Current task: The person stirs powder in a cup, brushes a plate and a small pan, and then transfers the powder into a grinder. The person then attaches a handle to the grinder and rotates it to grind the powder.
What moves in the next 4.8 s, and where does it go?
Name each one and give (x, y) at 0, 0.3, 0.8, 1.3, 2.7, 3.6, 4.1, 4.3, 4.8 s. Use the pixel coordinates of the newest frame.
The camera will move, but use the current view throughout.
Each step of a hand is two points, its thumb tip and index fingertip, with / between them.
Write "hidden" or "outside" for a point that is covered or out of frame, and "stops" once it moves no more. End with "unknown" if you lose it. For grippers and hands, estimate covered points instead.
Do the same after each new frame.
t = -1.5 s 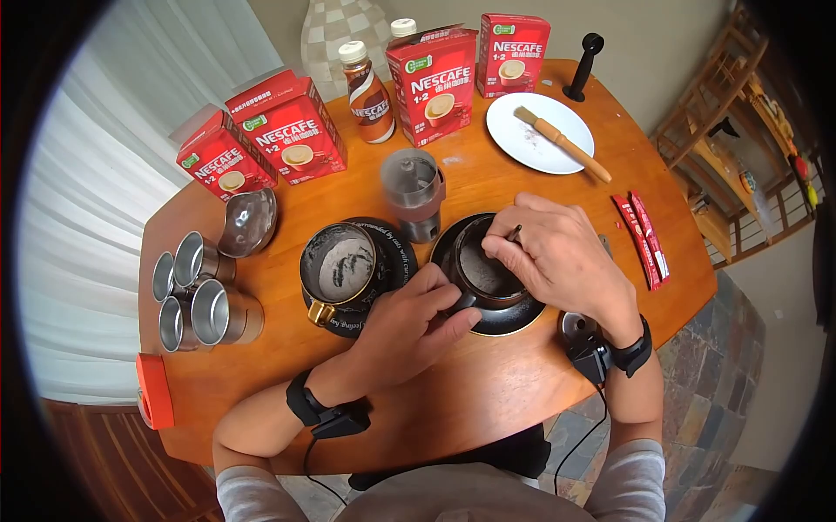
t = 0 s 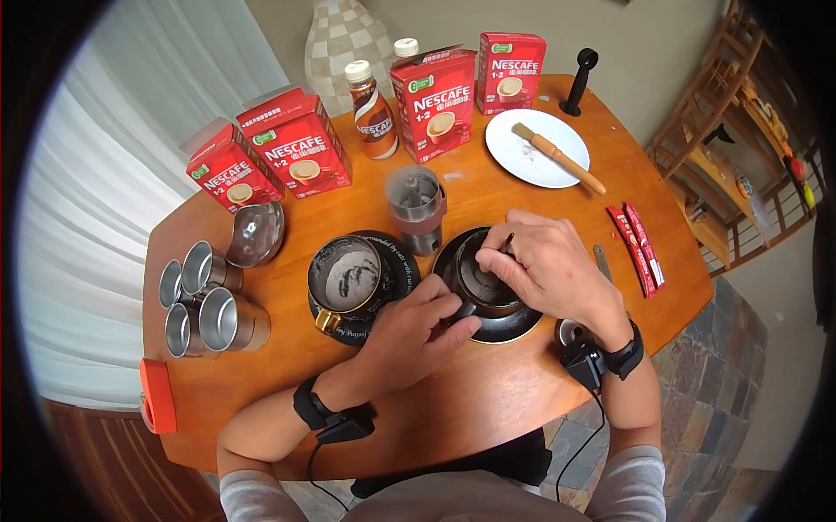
right hand: (480, 257)/(490, 253) (479, 259)/(487, 254) (481, 260)/(487, 256) (481, 261)/(488, 258) (479, 264)/(491, 262) (476, 266)/(481, 261) (479, 266)/(498, 269) (478, 266)/(496, 268) (476, 266)/(484, 262)

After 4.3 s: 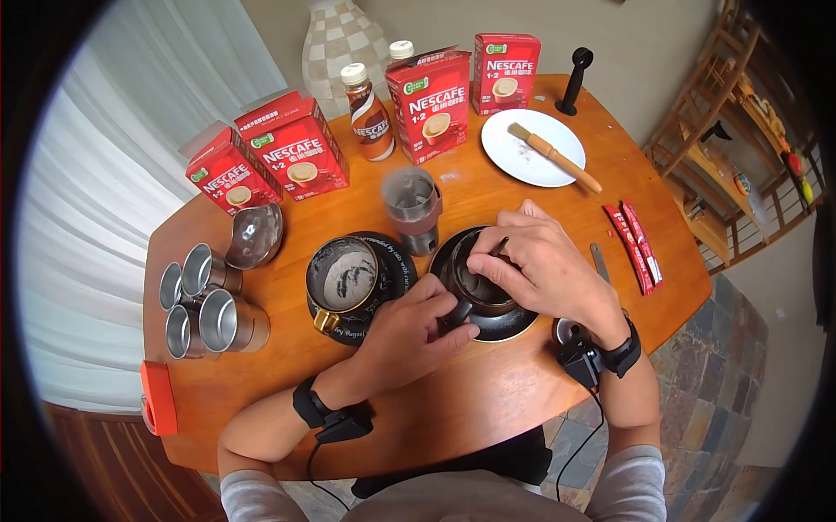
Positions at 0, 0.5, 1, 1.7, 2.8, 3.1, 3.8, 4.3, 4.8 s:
small dark stirring spoon: (498, 248) (494, 248) (492, 256) (492, 253) (494, 273) (495, 263) (504, 247) (512, 244) (522, 231)
right hand: (474, 265)/(491, 267) (472, 265)/(480, 261) (471, 274)/(482, 267) (471, 271)/(483, 265) (475, 285)/(488, 278) (474, 273)/(485, 268) (482, 260)/(487, 257) (489, 256)/(492, 254) (498, 246)/(500, 243)

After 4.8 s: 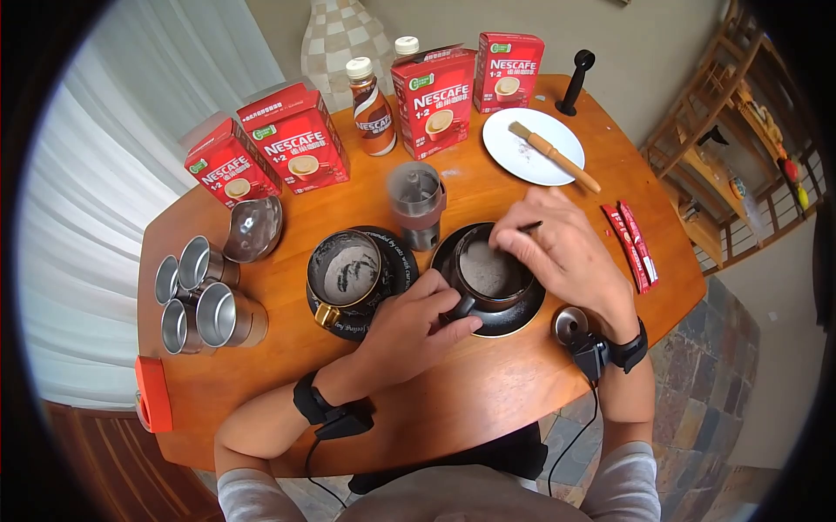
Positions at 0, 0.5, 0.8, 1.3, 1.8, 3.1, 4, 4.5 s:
small dark stirring spoon: (525, 228) (507, 249) (522, 254) hidden hidden (532, 331) (532, 328) hidden
left hand: (472, 327)/(454, 314) (471, 325)/(450, 315) (489, 336)/(461, 328) (500, 324)/(479, 330) (486, 332)/(486, 339) (482, 335)/(484, 334) (479, 333)/(480, 339) (488, 333)/(485, 340)
right hand: (502, 242)/(503, 240) (502, 260)/(512, 252) (517, 260)/(525, 259) (534, 288)/(534, 280) (560, 290)/(564, 283) (557, 338)/(550, 326) (553, 331)/(554, 325) (547, 326)/(551, 319)

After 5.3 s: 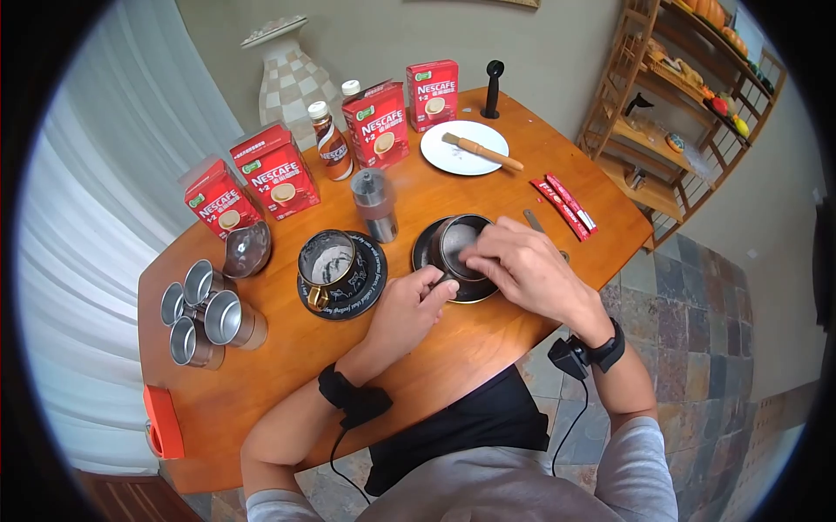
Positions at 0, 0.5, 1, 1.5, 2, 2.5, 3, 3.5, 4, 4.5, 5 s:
small dark stirring spoon: hidden hidden hidden hidden hidden (463, 239) (460, 240) (457, 241) (460, 239) (488, 236) (489, 236)
right hand: (478, 263)/(476, 255) (482, 254)/(478, 245) (488, 254)/(492, 249) (484, 249)/(489, 245) (472, 260)/(468, 253) (479, 246)/(476, 238) (476, 265)/(473, 259) (478, 250)/(477, 243) (477, 241)/(481, 236) (483, 235)/(492, 234) (477, 234)/(478, 250)

